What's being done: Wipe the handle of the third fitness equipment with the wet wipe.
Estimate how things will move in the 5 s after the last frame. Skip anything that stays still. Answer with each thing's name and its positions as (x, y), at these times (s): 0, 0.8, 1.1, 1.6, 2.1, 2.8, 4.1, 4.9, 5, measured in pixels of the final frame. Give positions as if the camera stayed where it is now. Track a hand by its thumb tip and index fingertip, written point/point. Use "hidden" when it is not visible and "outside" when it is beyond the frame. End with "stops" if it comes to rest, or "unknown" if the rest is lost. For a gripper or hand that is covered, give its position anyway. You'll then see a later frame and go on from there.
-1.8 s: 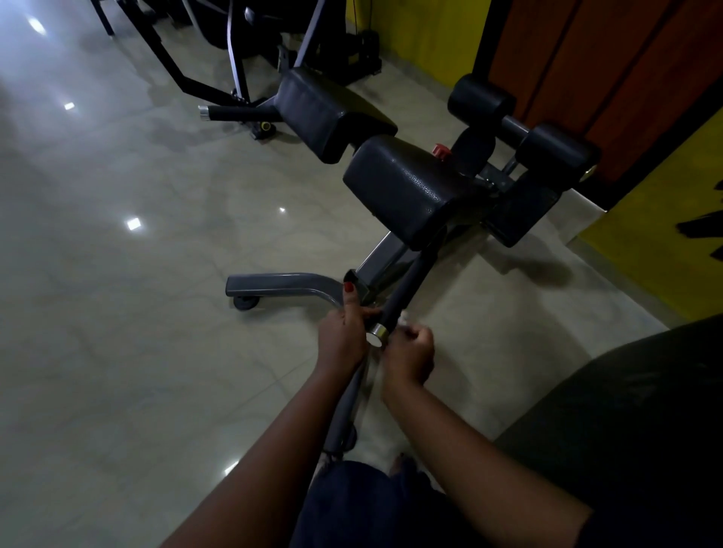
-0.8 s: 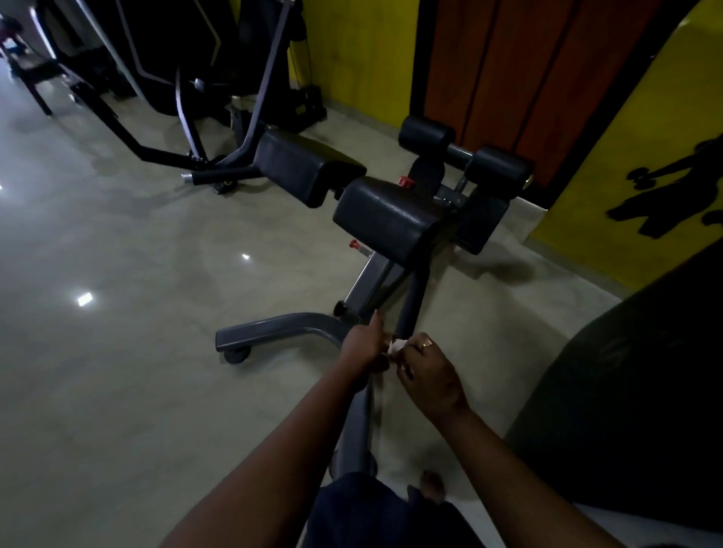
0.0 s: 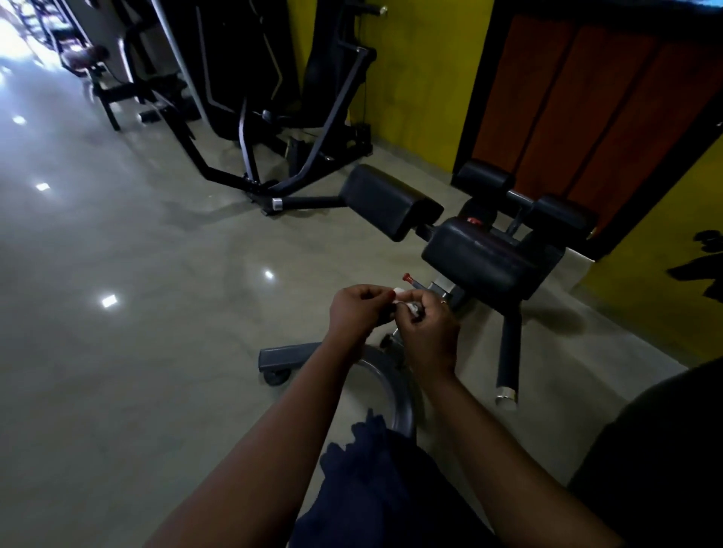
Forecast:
white wet wipe: (404, 299) (303, 196) (280, 191) hidden hidden (281, 201) (297, 195) (297, 200) (282, 198)
left hand: (393, 296)/(396, 298) (295, 196)/(298, 198) (263, 205)/(270, 202) (253, 207)/(263, 208) (267, 204)/(275, 206) (269, 205)/(275, 206) (278, 207)/(276, 205) stops
right hand: (403, 304)/(401, 297) (304, 201)/(301, 196) (286, 196)/(281, 192) (269, 204)/(267, 206) (272, 210)/(270, 208) (284, 209)/(281, 206) (297, 199)/(296, 195) (299, 198)/(296, 202) (285, 201)/(281, 203)

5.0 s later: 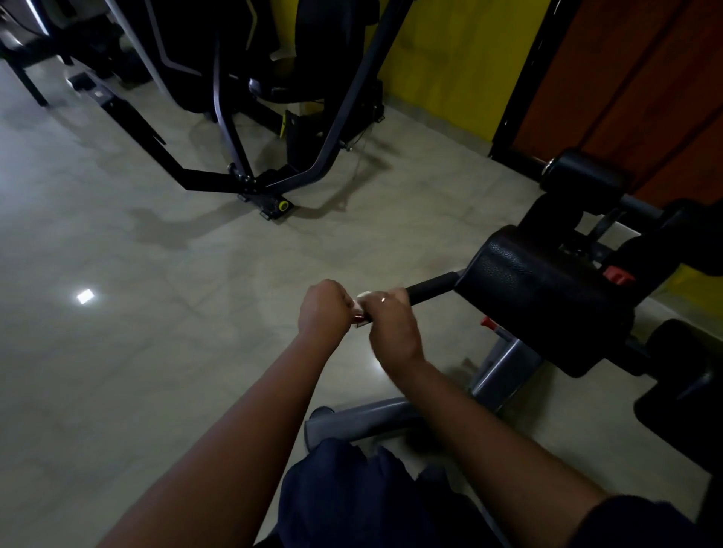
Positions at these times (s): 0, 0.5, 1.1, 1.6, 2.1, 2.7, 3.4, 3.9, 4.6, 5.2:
white wet wipe: (361, 299) (370, 303) (376, 293) (370, 295) (414, 305) (386, 307) (426, 292) (411, 294) (427, 275) (399, 286)
left hand: (350, 318)/(348, 316) (349, 316)/(347, 315) (342, 312)/(345, 311) (340, 313)/(346, 308) (350, 313)/(364, 306) (355, 314)/(361, 308) (351, 310)/(355, 301) (349, 311)/(350, 311) (375, 316)/(378, 289) (369, 311)/(378, 300)
right hand: (371, 309)/(359, 305) (389, 314)/(383, 300) (362, 309)/(367, 295) (366, 312)/(367, 296) (405, 308)/(408, 305) (396, 315)/(394, 309) (386, 301)/(373, 296) (377, 308)/(361, 305) (430, 290)/(435, 267) (409, 317)/(399, 298)

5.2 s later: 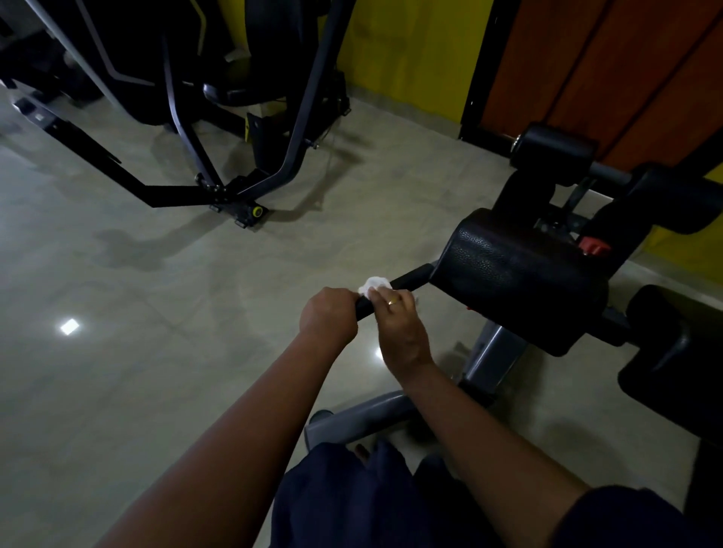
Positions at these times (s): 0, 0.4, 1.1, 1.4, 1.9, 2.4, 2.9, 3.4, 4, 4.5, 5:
white wet wipe: (374, 286) (376, 266) (385, 283) (390, 273) (379, 284) (379, 287) (390, 288) (387, 297) (409, 299) (422, 285) (410, 279)
right hand: (387, 317)/(375, 297) (392, 261)/(385, 252) (389, 297)/(391, 289) (404, 287)/(400, 271) (384, 299)/(379, 290) (376, 308)/(373, 296) (401, 299)/(394, 284) (393, 303)/(390, 301) (403, 300)/(402, 288) (416, 290)/(418, 287) (414, 288)/(416, 279)

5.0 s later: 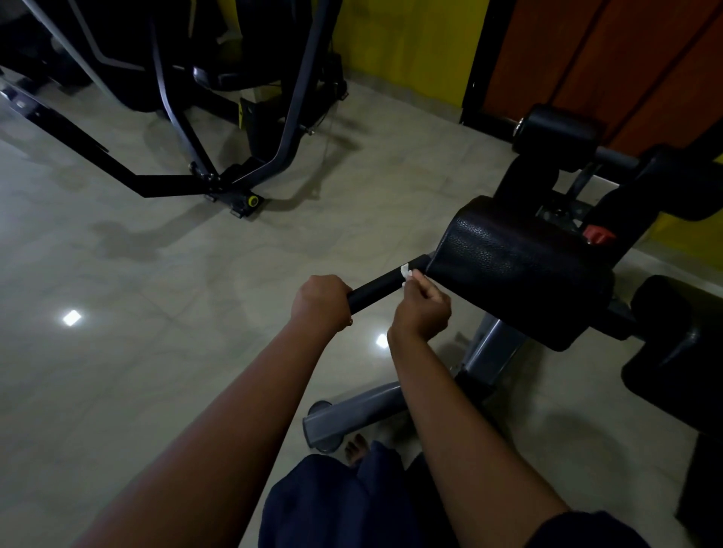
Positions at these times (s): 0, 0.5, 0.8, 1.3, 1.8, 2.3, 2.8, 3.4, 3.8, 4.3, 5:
white wet wipe: (406, 271) (379, 273) hidden hidden hidden hidden (377, 275) (385, 290) (391, 299) hidden hidden
left hand: (345, 315)/(348, 295) (345, 316)/(347, 296) (341, 314)/(348, 299) (346, 314)/(348, 292) (346, 314)/(348, 292) (347, 313)/(348, 291) (349, 312)/(350, 292) (348, 315)/(346, 292) (346, 319)/(342, 287) (340, 312)/(327, 295) (262, 313)/(318, 325)
right hand: (409, 280)/(411, 271) (394, 292)/(391, 279) (413, 243)/(409, 240) (398, 258)/(392, 255) (389, 274)/(374, 280) (400, 263)/(390, 264) (383, 270)/(368, 271) (374, 305)/(362, 289) (384, 298)/(383, 294) (337, 316)/(335, 303) (318, 333)/(314, 337)

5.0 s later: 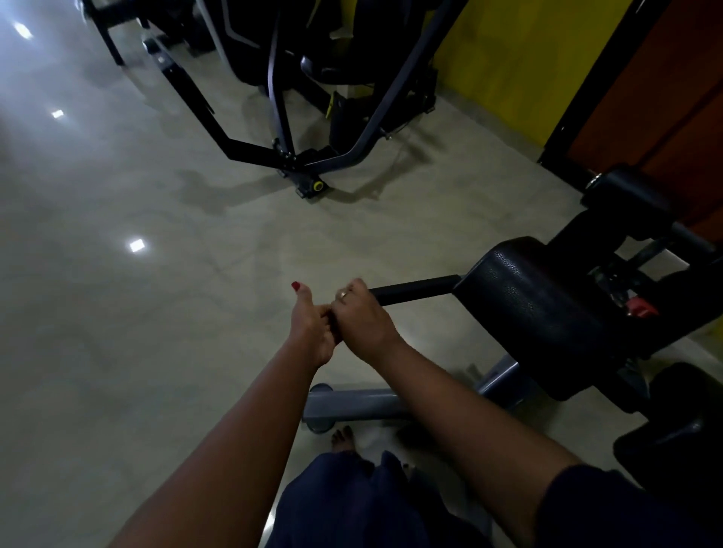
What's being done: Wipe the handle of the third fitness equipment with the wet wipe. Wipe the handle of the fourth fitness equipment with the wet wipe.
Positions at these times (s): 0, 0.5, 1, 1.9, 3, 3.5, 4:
white wet wipe: hidden (341, 303) (333, 305) (119, 244) outside outside outside
left hand: (301, 282)/(343, 308) (300, 289)/(340, 309) (336, 313)/(344, 310) (107, 243)/(112, 240) outside outside outside
right hand: (342, 314)/(337, 316) (359, 310)/(350, 302) (340, 310)/(339, 308) (128, 238)/(120, 239) outside outside outside

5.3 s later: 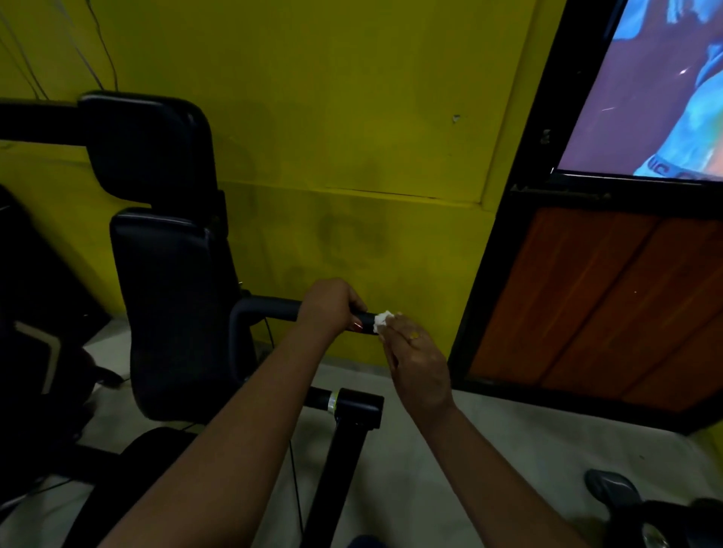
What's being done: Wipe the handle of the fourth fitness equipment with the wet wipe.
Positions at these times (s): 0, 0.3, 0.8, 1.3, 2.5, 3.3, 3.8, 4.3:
white wet wipe: (383, 321) (383, 309) (397, 325) (399, 337) (380, 316) (350, 309) (338, 313) (325, 312)
left hand: (356, 322)/(360, 307) (356, 323)/(359, 306) (357, 322)/(358, 305) (358, 323)/(357, 305) (360, 322)/(359, 307) (350, 329)/(339, 314) (304, 318)/(315, 299) (305, 313)/(316, 303)
right hand: (384, 335)/(385, 321) (395, 321)/(388, 312) (401, 329)/(390, 323) (401, 341)/(408, 328) (382, 328)/(380, 321) (367, 317)/(355, 316) (354, 329)/(340, 307) (343, 325)/(327, 309)

